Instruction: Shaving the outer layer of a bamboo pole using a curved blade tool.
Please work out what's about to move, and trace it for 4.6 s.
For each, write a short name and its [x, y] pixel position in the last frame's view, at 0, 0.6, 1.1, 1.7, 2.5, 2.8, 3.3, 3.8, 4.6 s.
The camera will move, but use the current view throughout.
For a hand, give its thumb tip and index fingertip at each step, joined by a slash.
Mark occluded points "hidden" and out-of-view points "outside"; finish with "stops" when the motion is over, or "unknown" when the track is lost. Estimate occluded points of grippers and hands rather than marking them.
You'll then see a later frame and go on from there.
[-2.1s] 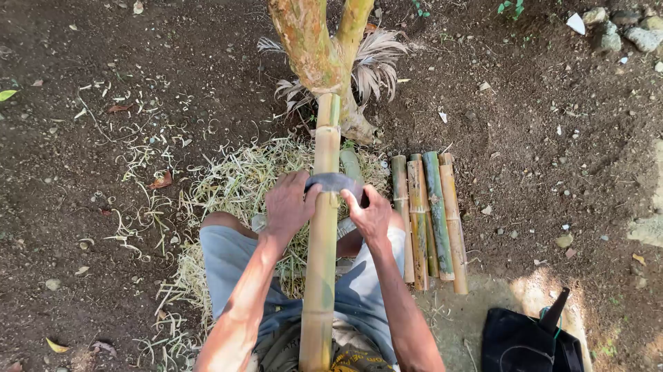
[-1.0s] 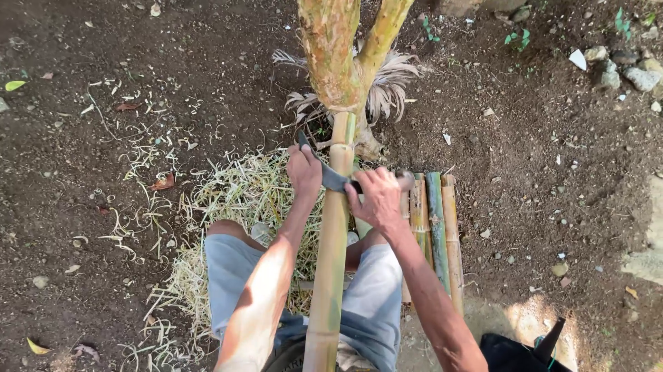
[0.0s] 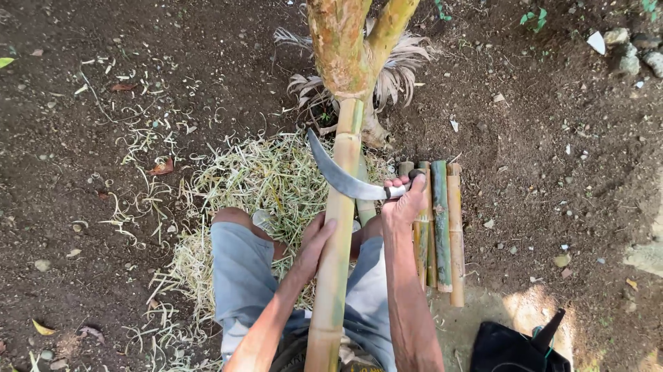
curved sickle blade with dark handle: [354, 189] [343, 198] [342, 199] [352, 164] [355, 142] [353, 146] [354, 134] [352, 121] [352, 143]
long bamboo pole: [336, 243] [341, 246] [340, 247] [343, 223] stops
left hand: [333, 222]/[340, 214] [341, 219]/[336, 205] [339, 219]/[340, 206] [307, 119]/[313, 129] [305, 103]/[310, 114] [304, 103]/[310, 114] [306, 95]/[312, 102] [308, 98]/[309, 103] [303, 99]/[309, 109]
right hand: [425, 176]/[416, 176] [418, 180]/[409, 181] [417, 171]/[406, 174] [420, 143]/[413, 146] [410, 119]/[407, 123] [409, 118]/[405, 123] [407, 108]/[405, 112] [401, 96]/[396, 102] [407, 123]/[404, 128]

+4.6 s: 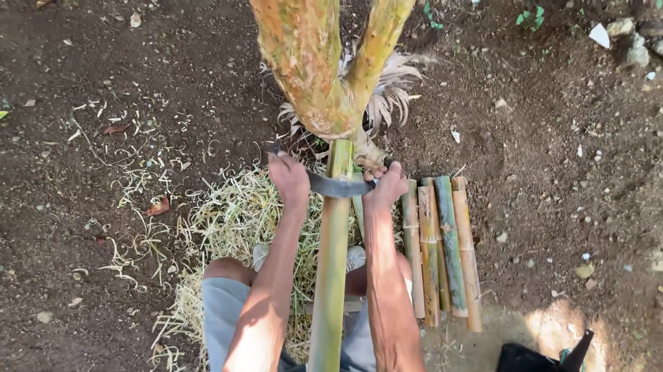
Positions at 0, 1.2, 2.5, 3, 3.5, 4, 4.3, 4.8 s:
curved sickle blade with dark handle: [338, 189] [332, 163] [333, 218] [339, 187] [342, 211] [342, 205] [343, 199] [343, 192]
left hand: [282, 151]/[289, 160] [287, 142]/[286, 143] [316, 274]/[314, 263] [290, 171]/[302, 178] [289, 190]/[297, 192] [293, 189]/[302, 195] [293, 182]/[302, 190] [294, 172]/[304, 179]
right hand: [395, 162]/[392, 167] [383, 125]/[378, 132] [390, 179]/[388, 184] [395, 140]/[393, 143] [397, 166]/[395, 169] [395, 160]/[395, 160] [396, 155]/[394, 158] [393, 147]/[390, 152]

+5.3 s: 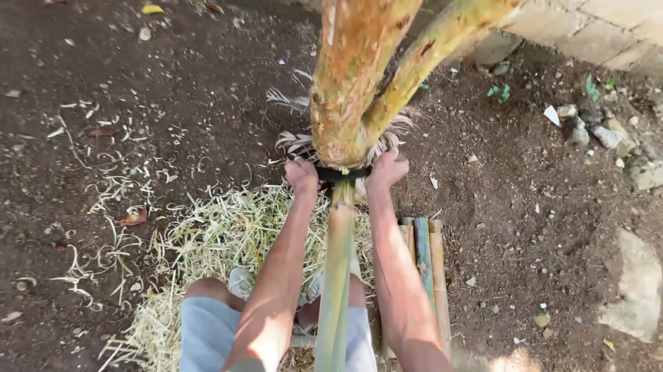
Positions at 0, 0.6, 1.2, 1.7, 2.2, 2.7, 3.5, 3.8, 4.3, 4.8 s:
curved sickle blade with dark handle: [345, 175] [346, 175] [347, 181] [343, 158] [390, 231] [381, 246] [383, 230] [388, 236] [367, 238] [375, 237]
left hand: [303, 154]/[292, 148] [298, 152]/[305, 161] [298, 165]/[306, 171] [298, 138]/[303, 153] [355, 235]/[331, 212] [352, 219]/[328, 202] [358, 226]/[333, 202] [358, 229]/[332, 200] [338, 203]/[330, 190] [341, 198]/[331, 183]
right hand: [394, 132]/[392, 147] [396, 148]/[390, 153] [400, 146]/[394, 151] [399, 122]/[394, 125] [432, 224]/[426, 222] [423, 259]/[419, 256] [403, 227]/[403, 227] [399, 235]/[398, 234] [413, 224]/[406, 221] [355, 232]/[355, 211]

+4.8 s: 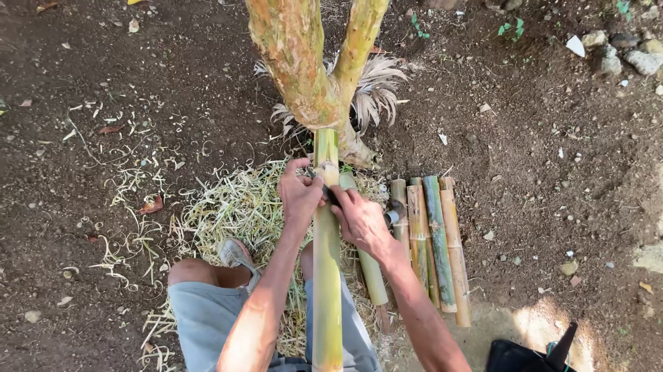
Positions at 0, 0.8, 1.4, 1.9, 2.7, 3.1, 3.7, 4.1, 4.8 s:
curved sickle blade with dark handle: [357, 212] [358, 145] [360, 151] [362, 152] [362, 165] [363, 161] [359, 143] [367, 182] [372, 212]
left hand: [320, 177]/[310, 163] [321, 138]/[326, 135] [322, 144]/[326, 141] [327, 153]/[324, 145] [330, 166]/[323, 163] [327, 167]/[324, 161] [324, 137]/[325, 128] [327, 180]/[325, 177] [332, 210]/[332, 193]
right hand: [336, 208]/[333, 188] [359, 154]/[352, 140] [355, 160]/[349, 145] [355, 147]/[352, 144] [352, 162]/[354, 163] [356, 164]/[351, 158] [347, 140]/[350, 143] [348, 176]/[358, 178] [357, 202]/[374, 207]

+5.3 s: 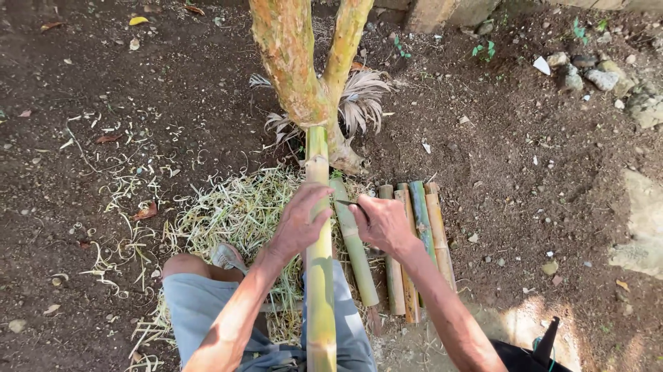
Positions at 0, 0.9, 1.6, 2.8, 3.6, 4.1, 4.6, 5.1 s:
curved sickle blade with dark handle: [363, 210] [377, 232] [431, 219] [397, 252] [321, 176] [320, 156] [323, 183] [322, 161]
left hand: [331, 211]/[332, 191] [350, 229]/[355, 230] [324, 185]/[313, 177] [328, 202]/[319, 191] [272, 143]/[276, 155] [272, 123]/[277, 134] [270, 158]/[279, 166] [268, 141]/[275, 151]
right hand: [351, 207]/[365, 212] [371, 234]/[372, 225] [428, 239]/[416, 240] [399, 249]/[388, 257] [337, 167]/[343, 163] [339, 142]/[345, 149] [369, 141]/[371, 139] [368, 125]/[366, 131]

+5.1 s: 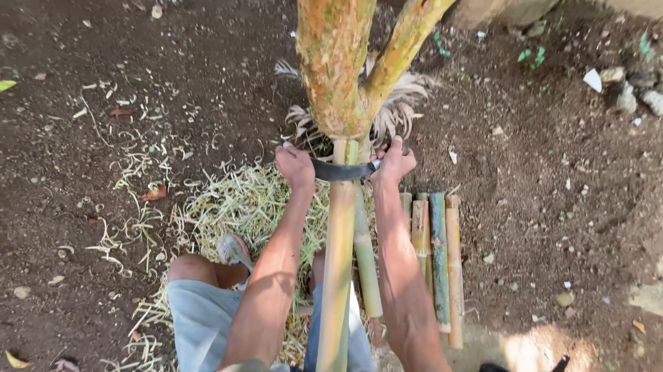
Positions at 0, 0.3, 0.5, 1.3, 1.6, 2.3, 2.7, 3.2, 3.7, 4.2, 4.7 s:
curved sickle blade with dark handle: [342, 173] [341, 193] [342, 197] [341, 175] [341, 175] [341, 190] [344, 184] [342, 181] [341, 154] [339, 156] [339, 180]
left hand: [286, 145]/[293, 156] [282, 163]/[290, 170] [282, 158]/[291, 164] [287, 146]/[294, 152] [287, 154]/[296, 164] [286, 163]/[296, 170] [289, 162]/[299, 169] [285, 156]/[292, 163] [284, 130]/[292, 140] [280, 132]/[284, 138] [280, 145]/[288, 155]
right hand: [397, 139]/[394, 146] [392, 157]/[389, 164] [390, 158]/[389, 166] [395, 133]/[391, 142] [395, 140]/[393, 146] [397, 148]/[395, 155] [400, 143]/[399, 154] [397, 145]/[397, 154] [394, 114]/[392, 123] [392, 120]/[391, 129] [396, 143]/[389, 153]

